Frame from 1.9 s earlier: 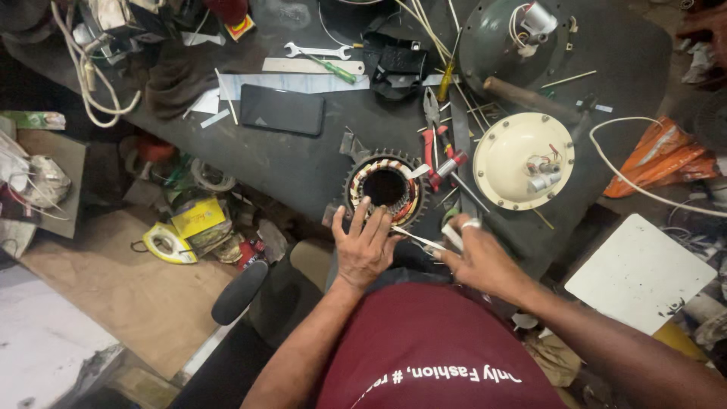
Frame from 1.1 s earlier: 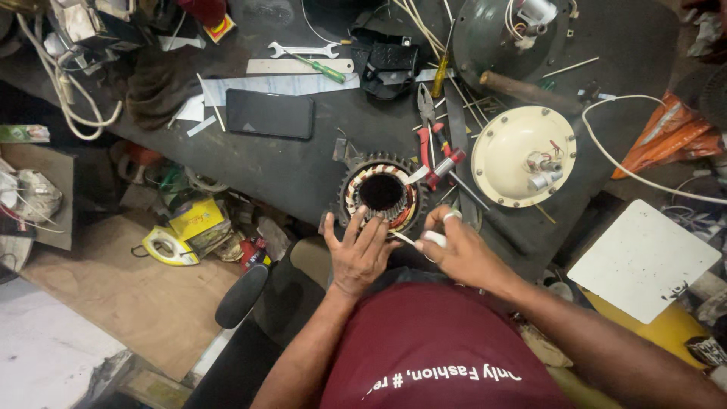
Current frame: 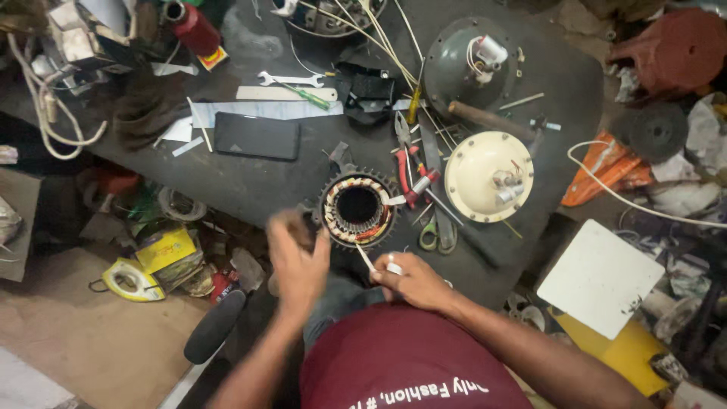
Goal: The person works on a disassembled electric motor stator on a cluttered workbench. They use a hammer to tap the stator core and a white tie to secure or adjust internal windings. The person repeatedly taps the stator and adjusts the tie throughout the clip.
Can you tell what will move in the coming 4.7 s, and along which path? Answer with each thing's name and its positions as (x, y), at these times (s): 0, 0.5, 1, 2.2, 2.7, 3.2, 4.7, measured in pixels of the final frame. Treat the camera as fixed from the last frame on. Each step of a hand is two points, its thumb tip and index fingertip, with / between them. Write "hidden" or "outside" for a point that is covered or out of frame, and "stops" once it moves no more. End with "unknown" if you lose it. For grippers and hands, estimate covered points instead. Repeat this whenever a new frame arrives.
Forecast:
red-headed mallet with metal shaft: (452, 216) (443, 207) (431, 218) (394, 238) (393, 223) (394, 210) (398, 226)
white cloth tie: (368, 260) (384, 265) (373, 279) (378, 277) (375, 260) (375, 249) (370, 268)
left hand: (327, 232)/(294, 206) (345, 245)/(351, 247) (339, 262)/(346, 265) (353, 265)/(354, 266) (357, 265)/(358, 268) (356, 262)/(356, 267) (351, 273)/(351, 278)
right hand: (374, 275)/(374, 282) (445, 236)/(442, 208) (445, 231)/(449, 215) (410, 253)/(379, 223) (406, 237)/(391, 209) (405, 234)/(386, 204) (406, 250)/(385, 221)

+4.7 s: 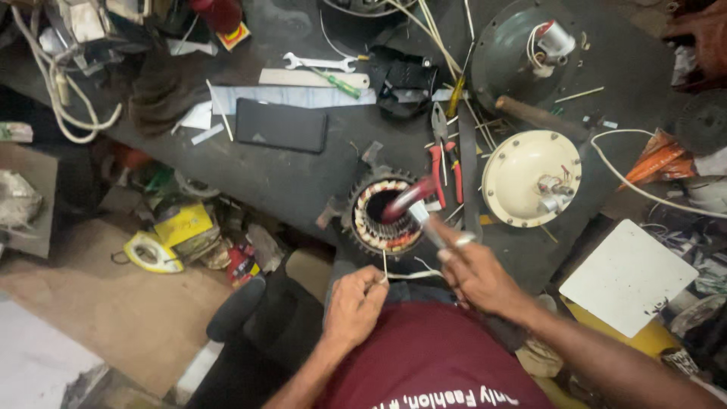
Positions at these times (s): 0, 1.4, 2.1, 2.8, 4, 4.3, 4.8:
red-headed mallet with metal shaft: (437, 235) (432, 248) (481, 262) (436, 297) stops
long flat metal file: (469, 173) (469, 173) (469, 173) (484, 183) (415, 273) (370, 333) (388, 352)
white cloth tie: (403, 276) (398, 289) (403, 301) (411, 268) (375, 235) (367, 243) (366, 247)
left hand: (383, 281)/(382, 284) (378, 278)/(375, 282) (357, 276)/(363, 263) (399, 201)/(410, 199) (374, 206)/(385, 205) (374, 203)/(386, 201) (373, 200)/(384, 200)
right hand: (442, 260)/(421, 225) (440, 263)/(425, 224) (470, 269)/(471, 237) (469, 219)/(487, 200) (408, 317)/(384, 310) outside/(377, 400) outside

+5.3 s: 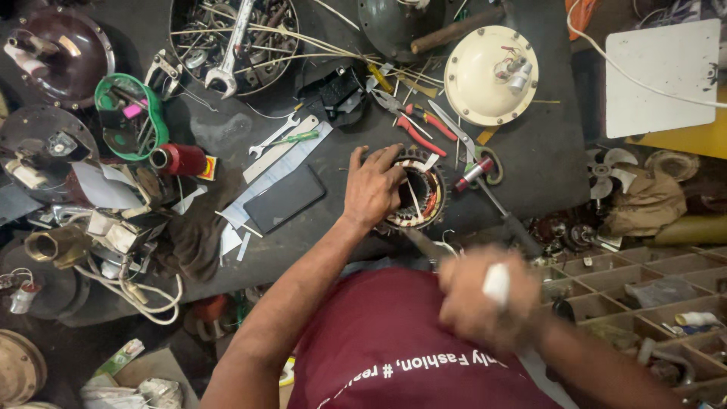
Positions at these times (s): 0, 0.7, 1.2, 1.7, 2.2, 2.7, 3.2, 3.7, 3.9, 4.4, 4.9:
red-headed mallet with metal shaft: (500, 208) (500, 208) (500, 208) (500, 208) (500, 208) (503, 187) (490, 159) (443, 103) stops
long flat metal file: (432, 250) (393, 235) (463, 197) (491, 224) (545, 132) (451, 118) stops
white cloth tie: (418, 214) (418, 208) (424, 233) (424, 230) (425, 228) (462, 215) (431, 217) (460, 225) (460, 221) (461, 227) (465, 235)
left hand: (396, 184)/(402, 176) (397, 184)/(405, 175) (397, 185)/(406, 177) (397, 183)/(404, 177) (396, 184)/(402, 174) (403, 193)/(405, 184) (419, 223)/(414, 229) (488, 238)/(481, 238) (483, 241)/(472, 244) (430, 212)/(436, 212) (441, 217)/(437, 217)
right hand: (458, 311)/(462, 319) (444, 211)/(439, 236) (524, 157)/(507, 197) (557, 192)/(570, 218) (688, 86)/(656, 103) (502, 191)/(511, 159) (490, 168)/(475, 145) (458, 216)/(448, 217) (457, 216)/(444, 214) (458, 221)/(456, 219) (455, 211)/(439, 201)

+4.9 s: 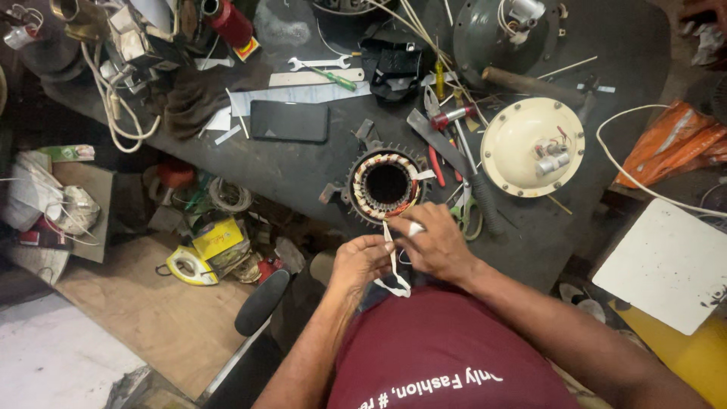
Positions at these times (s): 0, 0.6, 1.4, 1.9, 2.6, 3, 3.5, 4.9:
white cloth tie: (395, 273) (397, 245) (399, 249) (381, 249) (387, 245) (395, 244) (416, 238) (406, 224)
left hand: (390, 243)/(388, 242) (382, 223)/(387, 208) (391, 220)/(393, 210) (381, 209)/(390, 206) (382, 213)/(389, 210) (383, 214)/(391, 210) (391, 218)/(395, 216) (386, 226)/(390, 221)
right hand: (402, 245)/(393, 226) (412, 217)/(403, 206) (415, 219)/(406, 208) (411, 262)/(395, 255) (422, 244)/(409, 238) (437, 249)/(428, 240) (450, 216)/(444, 210) (427, 216)/(411, 178)

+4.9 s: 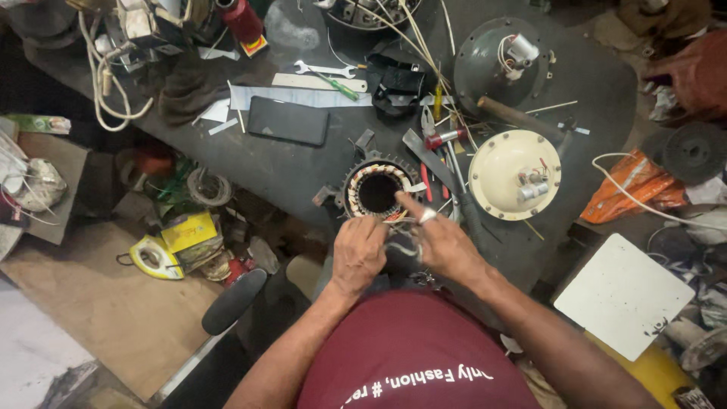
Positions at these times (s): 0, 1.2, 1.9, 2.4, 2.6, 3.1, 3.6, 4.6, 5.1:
white cloth tie: (400, 236) (407, 242) (412, 251) (398, 256) (398, 254) (390, 242) (397, 229) (404, 216) (399, 232)
left hand: (381, 236)/(386, 231) (387, 250)/(390, 240) (378, 240)/(382, 235) (381, 245)/(385, 238) (381, 247)/(386, 240) (382, 246)/(387, 238) (382, 250)/(392, 239) (388, 251)/(391, 242) (390, 270)/(395, 261)
right hand: (420, 231)/(409, 193) (414, 218)/(405, 178) (439, 240)/(428, 226) (399, 221)/(396, 212) (416, 206)/(415, 207) (405, 245)/(397, 226) (416, 239)/(404, 217) (418, 207)/(409, 195) (410, 212)/(402, 200)

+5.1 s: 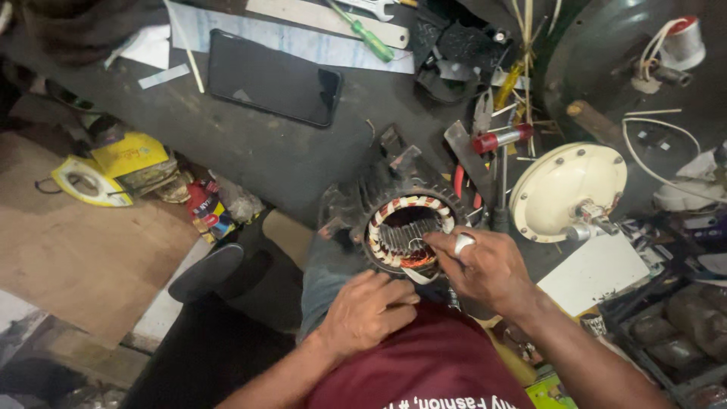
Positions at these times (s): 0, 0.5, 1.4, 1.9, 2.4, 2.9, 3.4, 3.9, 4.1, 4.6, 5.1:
white cloth tie: (420, 276) (418, 283) (410, 291) (435, 278) (429, 309) (442, 239) (446, 260) (417, 265) (415, 267) (463, 293) (501, 327)
left hand: (404, 322)/(411, 311) (403, 293)/(417, 280) (396, 295)/(405, 286) (394, 284)/(406, 280) (394, 255)/(416, 250) (383, 244)/(392, 246) (383, 243)/(385, 247) (379, 244)/(390, 245) (391, 252)/(392, 246) (394, 245)/(388, 236) (397, 275)/(400, 264)
right hand: (436, 250)/(429, 235) (435, 249)/(430, 235) (434, 248)/(417, 234) (420, 230)/(411, 220) (435, 268)/(420, 251) (421, 265)/(424, 255) (400, 271)/(410, 268) (410, 301)/(422, 293) (396, 297)/(398, 287) (526, 301)/(556, 284) (410, 266)/(412, 251)

